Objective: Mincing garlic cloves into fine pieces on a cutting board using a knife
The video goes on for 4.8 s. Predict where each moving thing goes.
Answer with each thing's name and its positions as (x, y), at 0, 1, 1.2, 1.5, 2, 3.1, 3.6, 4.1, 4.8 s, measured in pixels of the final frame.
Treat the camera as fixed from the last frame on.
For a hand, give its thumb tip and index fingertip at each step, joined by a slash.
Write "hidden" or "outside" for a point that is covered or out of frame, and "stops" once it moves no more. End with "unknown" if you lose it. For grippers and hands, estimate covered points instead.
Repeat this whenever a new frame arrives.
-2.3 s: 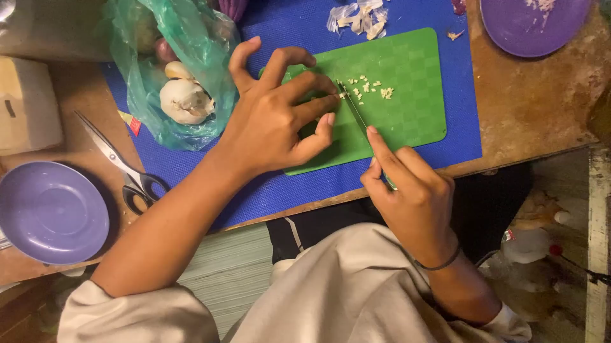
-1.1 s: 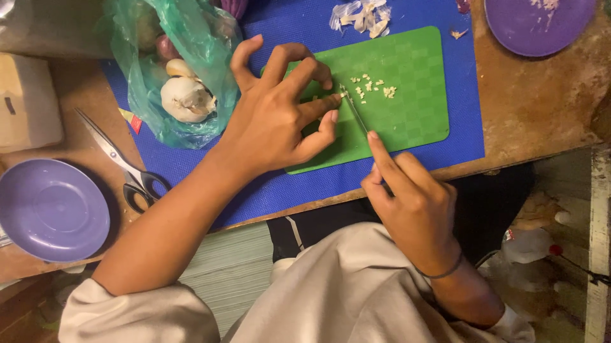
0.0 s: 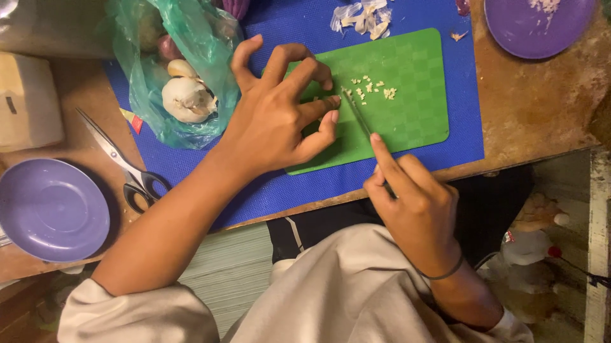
small garlic piece: (341, 96) (339, 97) (339, 97) (338, 98) (340, 99) (344, 94) (344, 96) (342, 95) (347, 77)
left hand: (336, 109)/(330, 108) (336, 109)/(327, 110) (335, 110)/(327, 110) (337, 108)/(325, 112) (335, 110)/(326, 112) (338, 110)/(334, 106) (337, 110)/(334, 108) (338, 109)/(331, 108) (333, 95)/(338, 86)

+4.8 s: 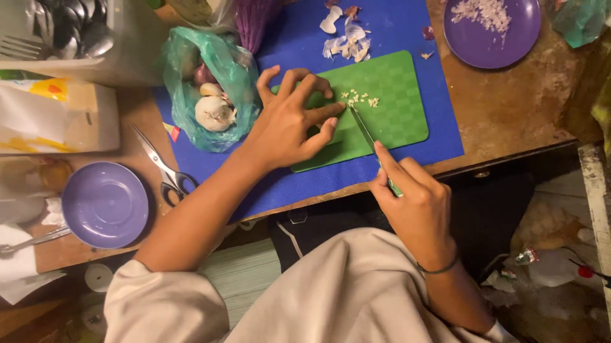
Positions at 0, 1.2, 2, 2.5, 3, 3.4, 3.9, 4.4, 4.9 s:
small knife with green handle: (373, 146) (391, 157) (377, 158) stops
thin garlic sliver: hidden hidden (321, 126) (321, 126) (326, 115) (327, 116) (337, 116) stops
left hand: (336, 118)/(340, 111) (337, 132)/(353, 106) (322, 96)/(314, 98) (319, 133)/(323, 107) (330, 118)/(327, 108) (323, 112)/(326, 103) (337, 118)/(334, 108) (325, 106)/(321, 108) (327, 100)/(329, 94)
right hand: (385, 169)/(372, 145) (402, 177)/(399, 150) (390, 176)/(383, 152) (391, 174)/(383, 151) (389, 171)/(381, 148) (389, 170)/(381, 148) (389, 172)/(378, 148) stops

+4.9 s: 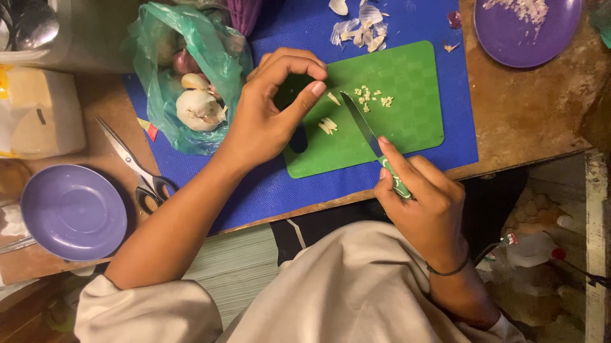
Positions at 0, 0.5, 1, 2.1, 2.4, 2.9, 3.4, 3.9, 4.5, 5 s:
small knife with green handle: (376, 147) (365, 144) (363, 142) (397, 139) (402, 133) (397, 136) (391, 137) stops
left hand: (322, 84)/(324, 77) (318, 83)/(322, 84) (322, 86)/(323, 85) (328, 124)/(353, 101) (325, 128)/(353, 96) (345, 134)/(365, 94) (347, 135)/(367, 92) (349, 141)/(375, 99) (340, 141)/(361, 112) (350, 137)/(374, 101)
right hand: (393, 165)/(381, 141) (383, 163)/(373, 143) (380, 162)/(370, 140) (422, 153)/(403, 137) (428, 154)/(405, 137) (420, 158)/(397, 142) (416, 159)/(392, 143) stops

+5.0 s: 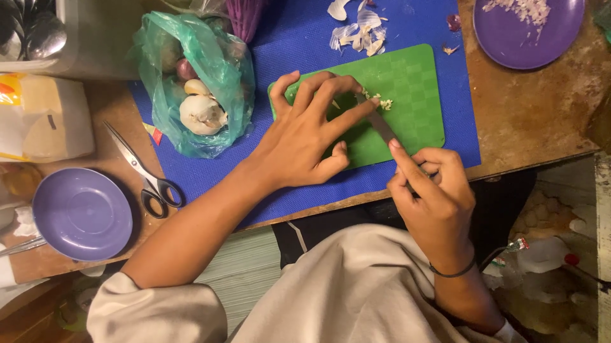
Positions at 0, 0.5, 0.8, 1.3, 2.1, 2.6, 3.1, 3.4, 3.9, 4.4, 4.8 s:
small knife with green handle: (390, 136) (408, 142) (381, 152) (381, 153) (364, 137) (364, 135) (361, 135) (360, 135) (359, 134) (356, 130) (364, 135)
left hand: (348, 140)/(373, 104) (314, 105)/(323, 80) (321, 105)/(327, 89) (331, 102)/(319, 100) (322, 116)/(333, 101) (319, 117)/(328, 102) (324, 119)/(331, 102) (325, 120)/(332, 107) (325, 120)/(331, 104) stops
right hand: (415, 160)/(393, 144) (426, 155)/(419, 139) (402, 163)/(393, 152) (392, 166)/(387, 154) (375, 155)/(364, 132) (375, 155)/(365, 129) (372, 155)/(361, 130) (371, 157)/(361, 131) (371, 156)/(359, 132) (370, 152)/(355, 127) (376, 156)/(364, 132)

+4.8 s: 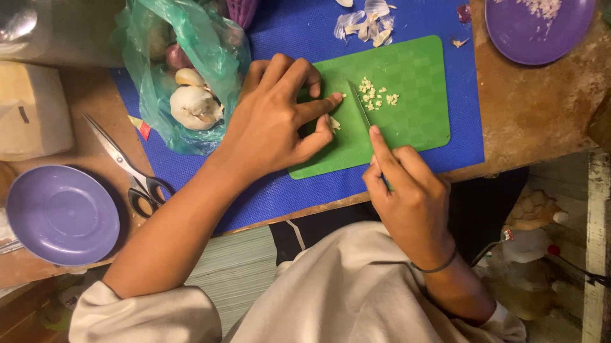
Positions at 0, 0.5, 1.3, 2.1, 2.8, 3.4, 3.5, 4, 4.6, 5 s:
small knife with green handle: (371, 131) (364, 132) (372, 135) (368, 131) (375, 134) (365, 132) (363, 130) (371, 134) (360, 127) (370, 133)
right hand: (383, 154)/(372, 129) (377, 154)/(365, 131) (386, 156)/(373, 133) (383, 155)/(369, 130) (388, 154)/(376, 131) (380, 156)/(364, 132) (378, 154)/(362, 129) (385, 155)/(373, 132) (376, 151)/(359, 126) (385, 155)/(371, 131)

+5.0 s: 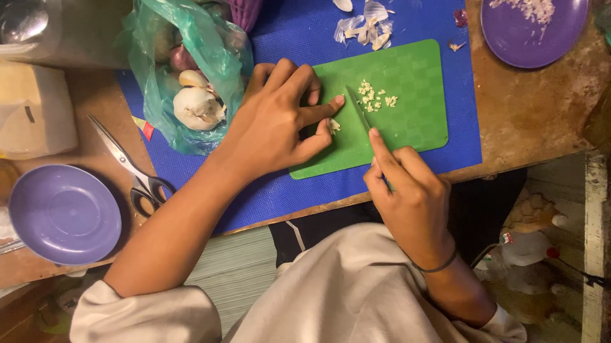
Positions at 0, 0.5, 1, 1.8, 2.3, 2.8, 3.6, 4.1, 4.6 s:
small knife with green handle: (370, 134) (362, 133) (366, 137) (361, 133) (359, 130) (376, 142) (370, 152) (374, 159) (376, 156)
left hand: (331, 118)/(341, 100) (331, 118)/(340, 101) (332, 117)/(340, 100) (331, 118)/(338, 101) (332, 118)/(338, 103) (331, 117)/(337, 101) (330, 119)/(316, 119) (326, 112)/(317, 116) (323, 107)/(314, 113)
right hand: (385, 155)/(371, 131) (379, 156)/(362, 133) (384, 160)/(366, 137) (379, 155)/(363, 132) (376, 155)/(359, 130) (389, 164)/(377, 141) (394, 175)/(374, 154) (402, 179)/(379, 161) (403, 175)/(380, 157)

